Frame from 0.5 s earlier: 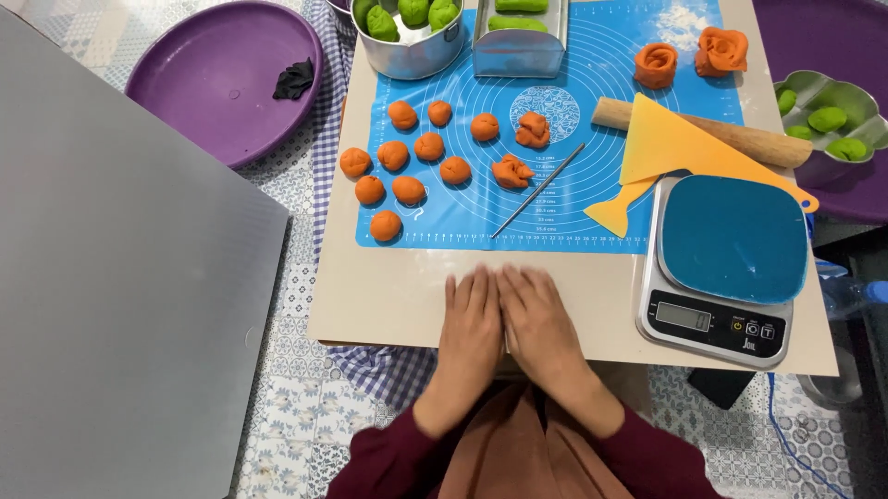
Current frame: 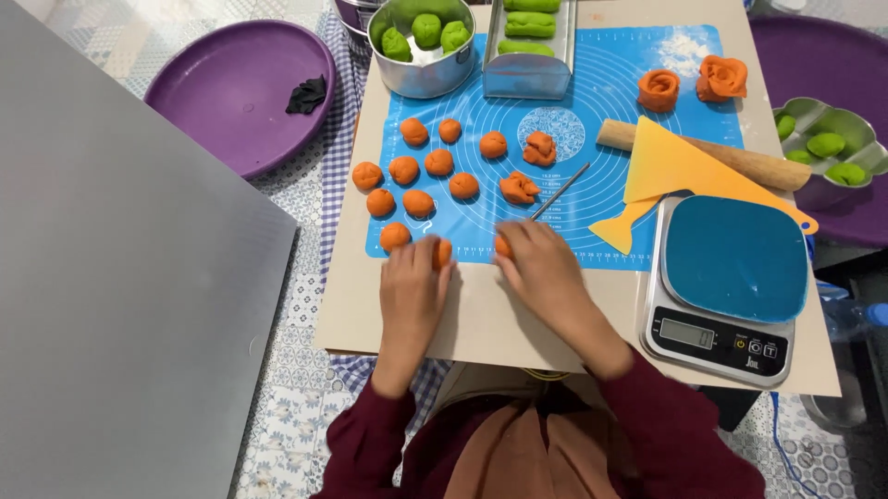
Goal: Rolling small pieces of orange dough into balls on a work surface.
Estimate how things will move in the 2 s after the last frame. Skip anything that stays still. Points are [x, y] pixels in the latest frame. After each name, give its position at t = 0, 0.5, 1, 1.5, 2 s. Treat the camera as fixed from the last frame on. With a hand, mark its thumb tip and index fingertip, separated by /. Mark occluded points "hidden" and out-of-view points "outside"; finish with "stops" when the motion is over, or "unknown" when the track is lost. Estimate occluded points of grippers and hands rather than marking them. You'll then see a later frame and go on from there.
orange dough ball: [441, 254] [434, 234] stops
orange dough ball: [502, 245] [490, 233] [479, 220] stops
rough orange dough piece: [519, 189] [519, 189] [526, 190] [486, 269] hidden
left hand: [452, 266]/[439, 243] [497, 225]/[499, 196] [525, 205]/[520, 181] [515, 251]/[489, 269] [477, 329]/[489, 289]
right hand: [495, 262]/[495, 233] [537, 156]/[538, 135] [534, 165]/[529, 135] [588, 155]/[581, 211] [555, 322]/[557, 298]

